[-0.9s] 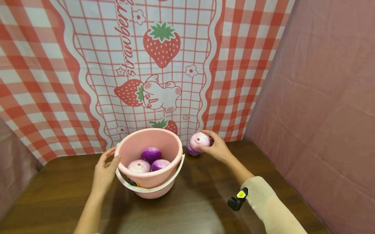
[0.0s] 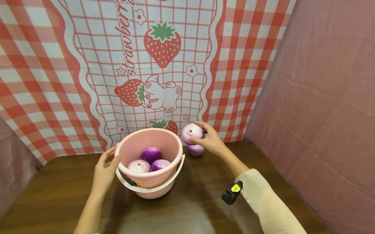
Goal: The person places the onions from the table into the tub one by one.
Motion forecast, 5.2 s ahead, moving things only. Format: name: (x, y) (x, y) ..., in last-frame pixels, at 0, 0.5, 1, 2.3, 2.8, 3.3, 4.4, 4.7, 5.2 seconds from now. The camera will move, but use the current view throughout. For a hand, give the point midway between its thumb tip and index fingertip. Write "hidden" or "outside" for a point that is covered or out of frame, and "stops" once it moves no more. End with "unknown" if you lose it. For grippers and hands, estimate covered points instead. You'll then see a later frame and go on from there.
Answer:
purple and white onion: (192, 134) (187, 131) (181, 130) (163, 133) (158, 133) (155, 135) (149, 147) (147, 153) (147, 153)
right hand: (195, 130) (190, 128) (184, 127) (166, 129) (161, 130) (157, 131) (154, 130) (155, 130) (160, 128)

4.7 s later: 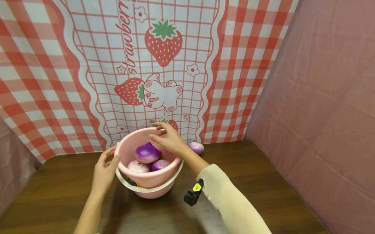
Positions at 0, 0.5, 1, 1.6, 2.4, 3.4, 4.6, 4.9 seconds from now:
right hand: (155, 130) (161, 128) (172, 125) (191, 127) (201, 141) (200, 146) stops

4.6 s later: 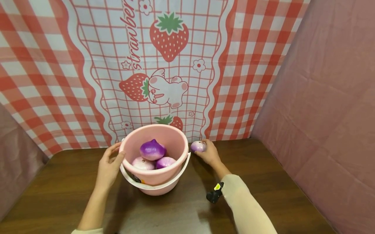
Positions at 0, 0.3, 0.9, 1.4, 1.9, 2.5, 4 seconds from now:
purple and white onion: (199, 146) (199, 145) (203, 140) (206, 137) (207, 134) (211, 130) (198, 125)
right hand: (202, 146) (202, 145) (206, 140) (209, 136) (211, 133) (215, 130) (203, 125)

